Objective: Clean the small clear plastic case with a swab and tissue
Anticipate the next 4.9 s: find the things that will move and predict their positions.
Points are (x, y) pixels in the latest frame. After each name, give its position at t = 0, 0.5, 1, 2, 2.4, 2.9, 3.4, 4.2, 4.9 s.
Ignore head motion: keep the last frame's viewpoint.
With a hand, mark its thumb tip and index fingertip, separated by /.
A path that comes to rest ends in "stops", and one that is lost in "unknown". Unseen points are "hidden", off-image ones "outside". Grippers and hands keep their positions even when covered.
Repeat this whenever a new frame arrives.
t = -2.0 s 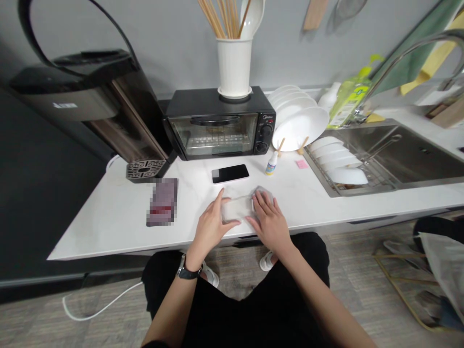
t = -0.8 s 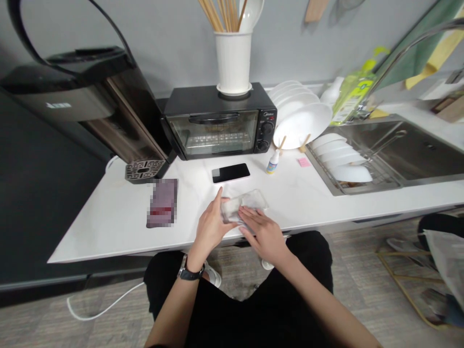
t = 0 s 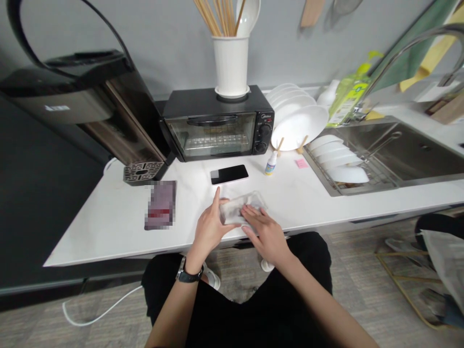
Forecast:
crumpled grey-white tissue: (249, 207) (234, 203) (264, 204) (261, 197) (229, 214) (234, 197) (265, 198) (264, 200) (250, 206)
left hand: (236, 223)/(221, 191) (226, 219)/(219, 191) (238, 223)/(225, 191) (235, 224)/(221, 191) (228, 226)/(219, 192) (225, 219)/(220, 192) (236, 226)/(223, 191) stops
right hand: (248, 231)/(244, 212) (223, 222)/(228, 201) (255, 223)/(257, 202) (244, 215)/(253, 193) (238, 234)/(230, 215) (229, 215)/(232, 194) (261, 218)/(257, 200) (261, 219)/(256, 200) (254, 230)/(249, 207)

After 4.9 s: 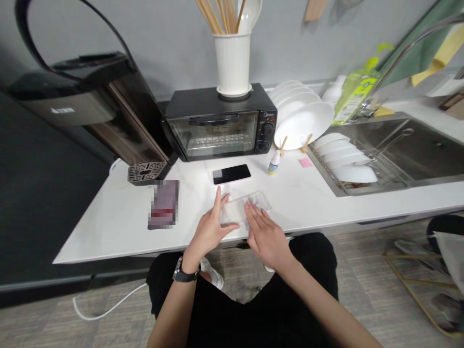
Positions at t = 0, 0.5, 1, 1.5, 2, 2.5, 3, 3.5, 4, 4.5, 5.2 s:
crumpled grey-white tissue: (252, 206) (229, 202) (264, 196) (233, 207) (262, 194) (236, 208) (254, 206) (245, 200) (264, 195) (233, 203) (234, 202)
left hand: (236, 225)/(219, 191) (225, 220)/(218, 193) (238, 226)/(221, 191) (229, 224)/(217, 192) (238, 223)/(221, 191) (231, 224)/(217, 192) (236, 223)/(220, 190) (231, 223)/(219, 192) (239, 223)/(227, 192) (230, 223)/(224, 193) (231, 222)/(224, 193)
right hand: (255, 230)/(250, 207) (223, 221)/(225, 197) (262, 214)/(262, 192) (231, 230)/(226, 206) (249, 207)/(251, 187) (239, 230)/(233, 204) (259, 212)/(247, 205) (233, 221)/(236, 199) (257, 218)/(259, 197) (229, 221)/(235, 198) (227, 223)/(234, 199)

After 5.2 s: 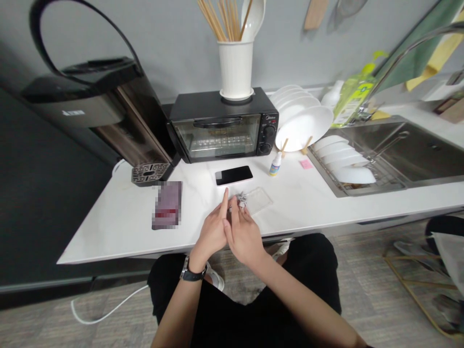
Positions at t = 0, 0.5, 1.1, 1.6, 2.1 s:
crumpled grey-white tissue: (239, 202) (264, 194) (268, 193) (264, 201) (285, 200)
left hand: (236, 221)/(230, 193) (242, 222)/(234, 192) (241, 224)/(231, 192) (244, 223)/(240, 193) (241, 204)/(238, 180)
right hand: (233, 222)/(239, 199) (254, 212)/(259, 192) (260, 214)/(259, 194) (266, 223)/(261, 203) (298, 205)/(284, 195)

